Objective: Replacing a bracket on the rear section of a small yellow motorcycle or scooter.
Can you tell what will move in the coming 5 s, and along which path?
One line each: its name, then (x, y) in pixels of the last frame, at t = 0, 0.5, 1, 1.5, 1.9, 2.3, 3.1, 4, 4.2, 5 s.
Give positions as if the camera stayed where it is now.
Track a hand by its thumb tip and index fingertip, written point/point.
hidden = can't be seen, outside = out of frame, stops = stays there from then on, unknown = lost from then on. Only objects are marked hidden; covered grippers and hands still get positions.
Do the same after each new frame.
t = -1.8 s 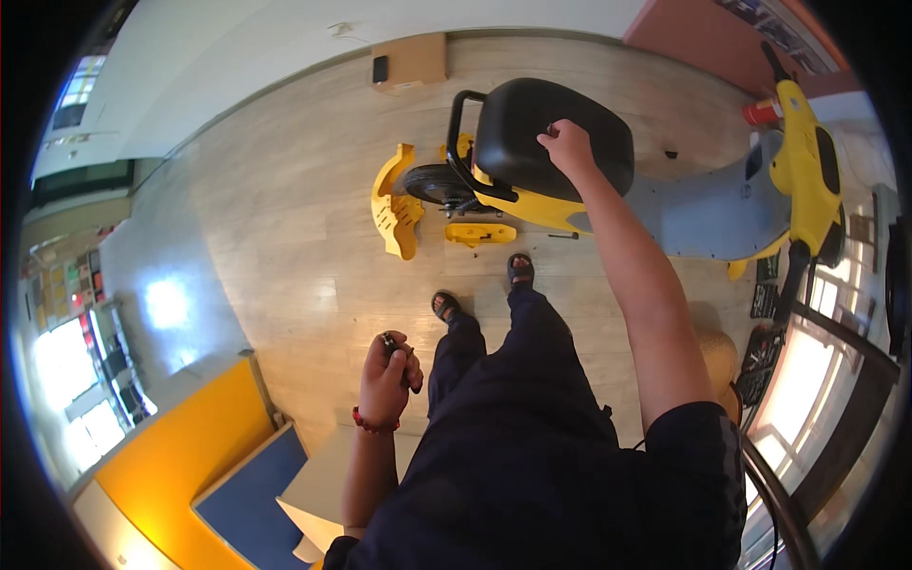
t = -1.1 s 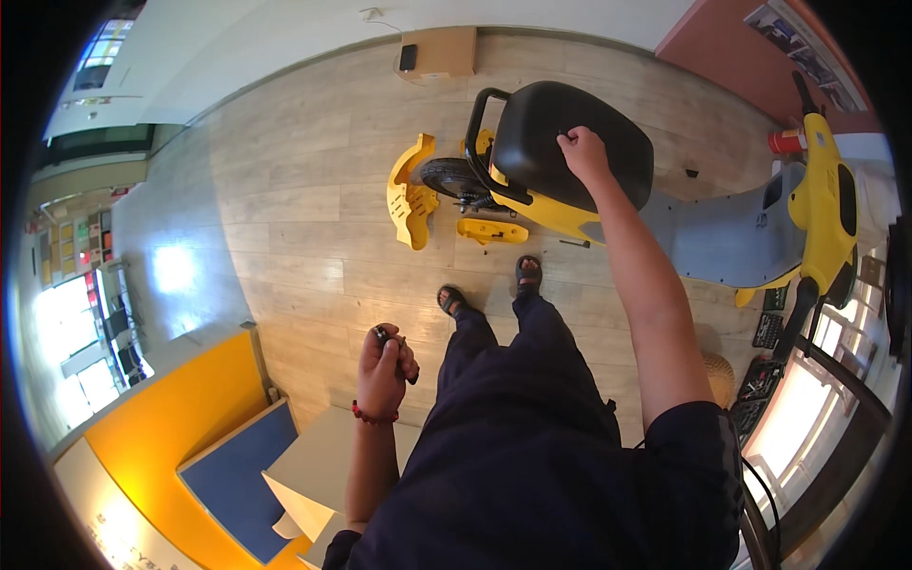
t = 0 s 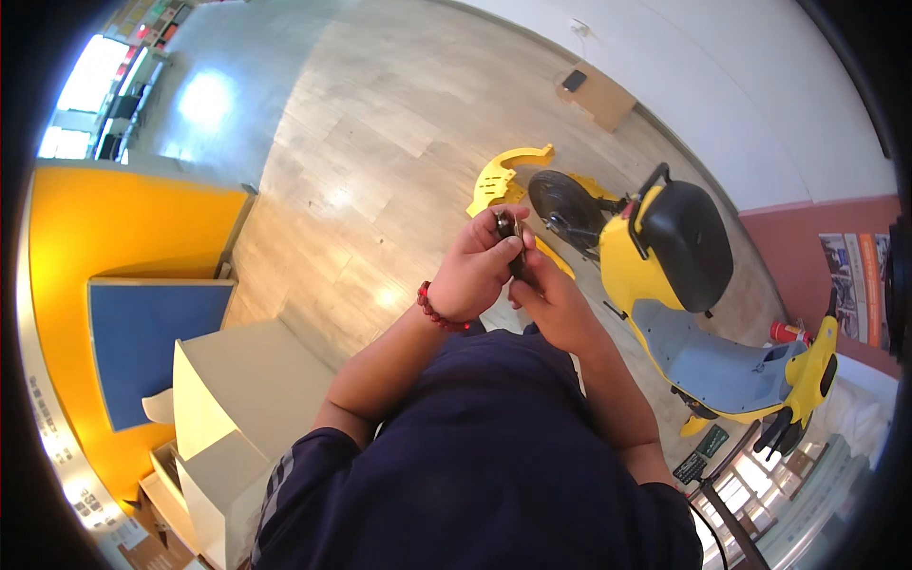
black L-shaped socket wrench: (513, 251) (370, 221) (324, 119) (350, 47) (339, 21) outside outside (564, 7) (599, 26) (595, 149)
metal screwdriver bit: (519, 228) (307, 185) (284, 101) (328, 29) (332, 8) outside outside (591, 8) (629, 30) (611, 172)
left hand: (517, 241)/(526, 216) (302, 186)/(301, 174) (286, 99)/(282, 92) (329, 28)/(329, 24) (335, 3)/(333, 4) outside outside (586, 9)/(576, 12) (623, 29)/(612, 32) (610, 167)/(599, 161)
right hand: (513, 286)/(513, 259) (374, 235)/(377, 247) (341, 129)/(341, 146) (365, 54)/(357, 72) (346, 27)/(338, 41) outside/(366, 8) outside (553, 6)/outside (588, 20)/(575, 14) (590, 140)/(589, 130)

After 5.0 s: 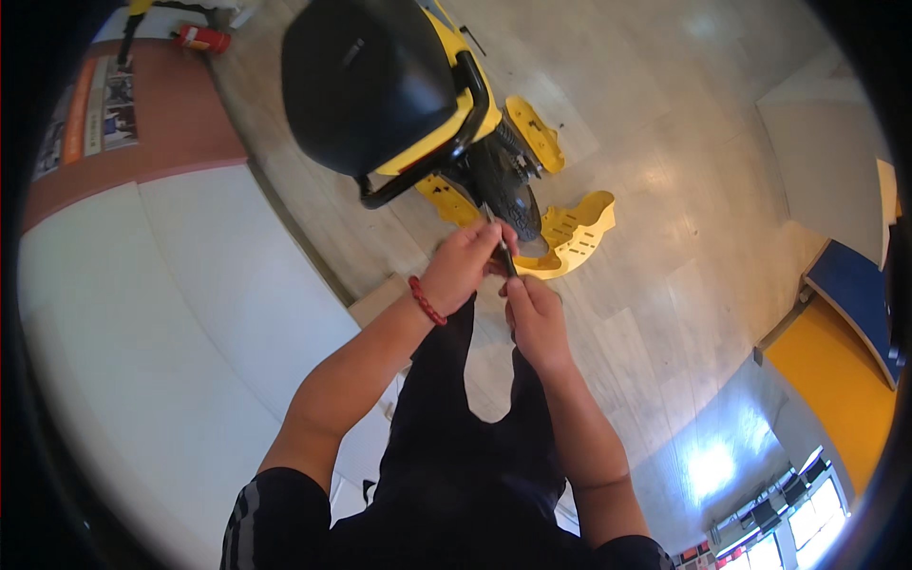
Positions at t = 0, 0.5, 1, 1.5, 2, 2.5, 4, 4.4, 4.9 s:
black L-shaped socket wrench: (509, 264) (496, 190) (486, 176) (486, 173) (486, 174) (498, 182) stops
metal screwdriver bit: (490, 217) (475, 160) (468, 148) stops
left hand: (493, 225)/(510, 240) (477, 168)/(496, 169) (468, 156)/(488, 156) (470, 154)/(487, 157) (471, 153)/(487, 157) (484, 159)/(493, 159) (485, 162)/(491, 161) stops
right hand: (513, 281)/(503, 298) (499, 200)/(497, 211) (490, 185)/(487, 196) (488, 180)/(484, 194) (487, 182)/(490, 192) (508, 187)/(506, 176) (519, 191)/(502, 192) (497, 204)/(502, 194) (494, 209)/(495, 198)

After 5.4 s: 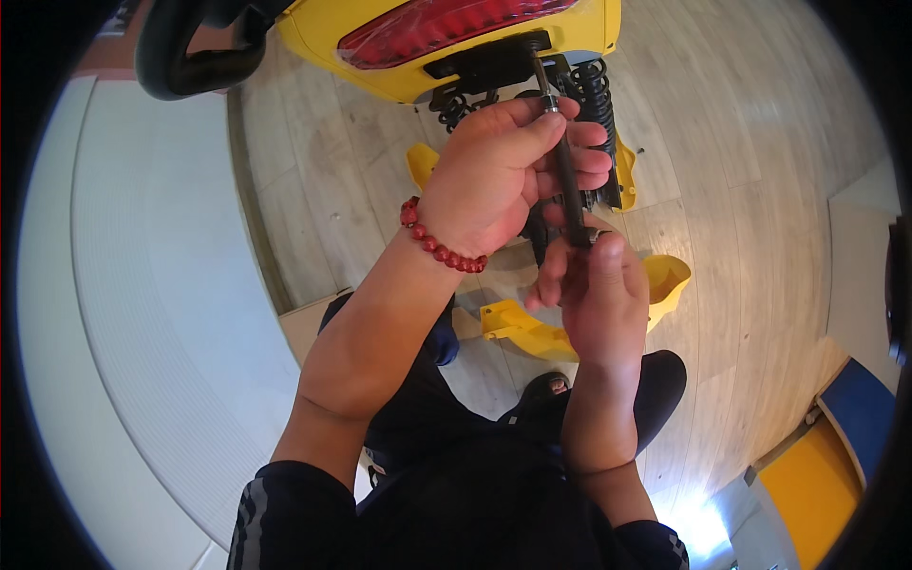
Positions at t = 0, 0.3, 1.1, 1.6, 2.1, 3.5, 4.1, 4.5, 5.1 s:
black L-shaped socket wrench: (567, 182) (575, 182) (578, 179) (579, 172) (577, 175) (581, 184) (592, 181) (590, 173) (594, 182)
left hand: (557, 112)/(577, 112) (565, 126)/(580, 106) (555, 105)/(583, 100) (562, 115)/(579, 94) (551, 119)/(571, 98) (568, 111)/(577, 97) (567, 116)/(577, 96) (576, 117)/(587, 94) (573, 120)/(585, 96)
right hand: (607, 236)/(550, 211) (580, 230)/(564, 204) (580, 225)/(584, 195) (580, 218)/(587, 161) (601, 232)/(577, 195) (572, 239)/(583, 205) (569, 238)/(595, 174) (596, 206)/(613, 152) (585, 229)/(620, 183)

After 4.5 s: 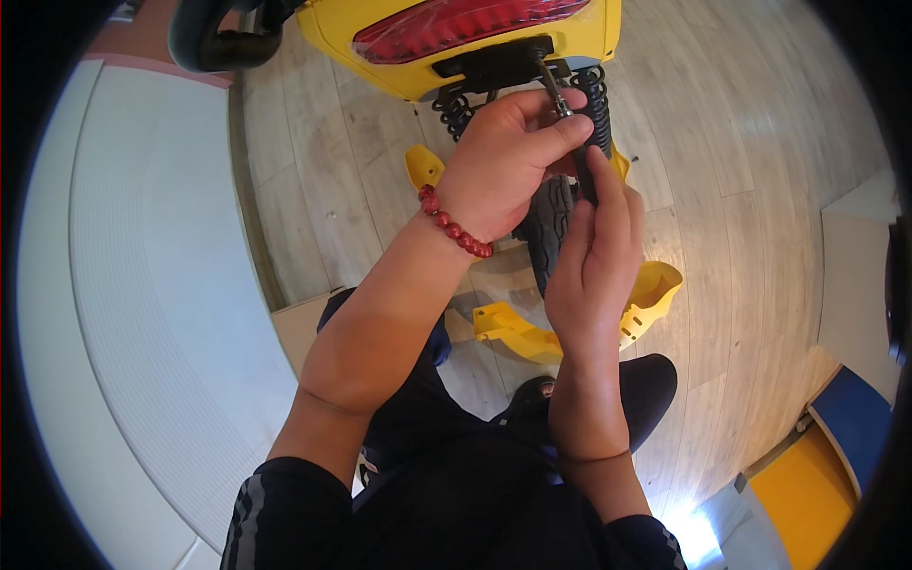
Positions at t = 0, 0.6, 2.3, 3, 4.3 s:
black L-shaped socket wrench: (584, 171) (588, 180) (496, 179) (505, 186) (487, 187)
metal screwdriver bit: (550, 83) (547, 82) (461, 95) stops
left hand: (572, 118)/(584, 97) (570, 120)/(582, 99) (477, 128)/(496, 114) (488, 118)/(501, 106) (476, 116)/(499, 129)
right hand: (589, 202)/(607, 151) (579, 225)/(613, 182) (505, 220)/(504, 212) (541, 211)/(497, 208) (497, 226)/(499, 209)

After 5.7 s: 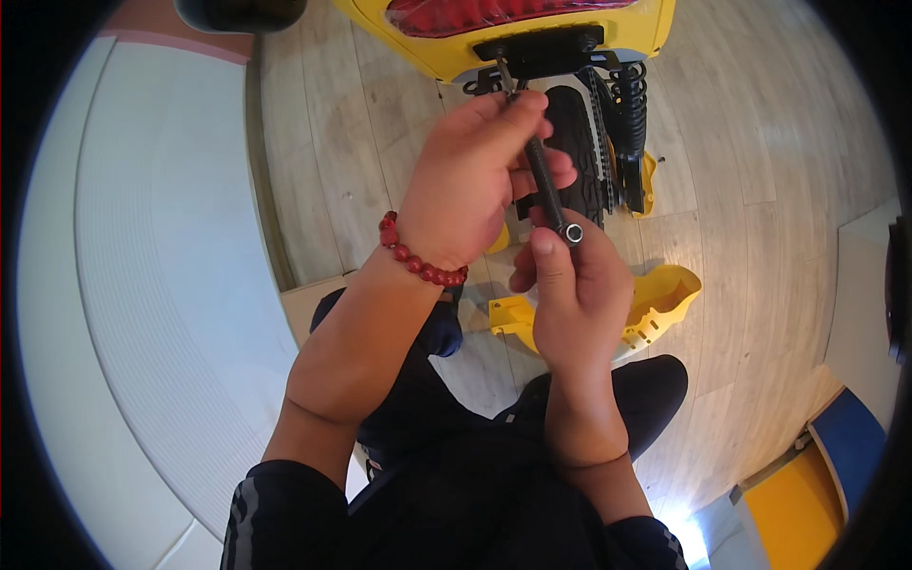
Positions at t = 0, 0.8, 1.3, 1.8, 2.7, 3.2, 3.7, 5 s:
black L-shaped socket wrench: (543, 177) (525, 180) (519, 180) (540, 174) (532, 180) (501, 184) (502, 182) (433, 95)
metal screwdriver bit: (506, 77) (503, 77) (505, 79) (505, 78) (507, 82) (500, 81) (498, 75) (412, 55)
left hand: (525, 107)/(546, 106) (517, 110)/(534, 110) (522, 108)/(542, 111) (514, 109)/(539, 104) (526, 114)/(538, 104) (513, 108)/(534, 112) (498, 95)/(522, 100) (476, 64)/(471, 75)
right hand: (549, 230)/(535, 212) (581, 229)/(543, 199) (536, 223)/(518, 224) (524, 227)/(523, 220) (559, 244)/(539, 213) (519, 251)/(521, 216) (523, 240)/(520, 232) (591, 55)/(612, 57)

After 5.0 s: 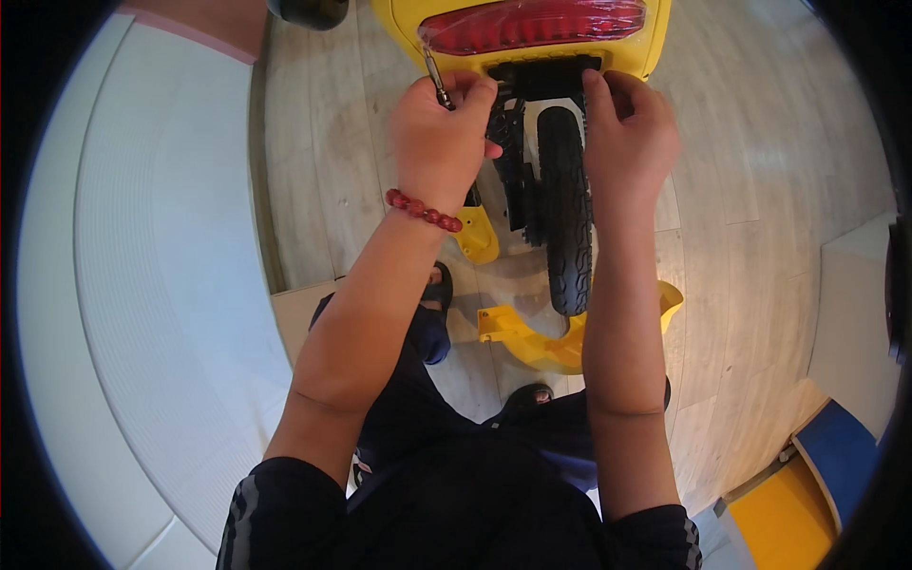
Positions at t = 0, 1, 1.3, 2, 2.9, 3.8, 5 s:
black L-shaped socket wrench: (447, 105) (495, 166) (494, 166) (494, 168) (488, 163) stops
metal screwdriver bit: (432, 67) (435, 88) (435, 85) (436, 87) (430, 84) stops

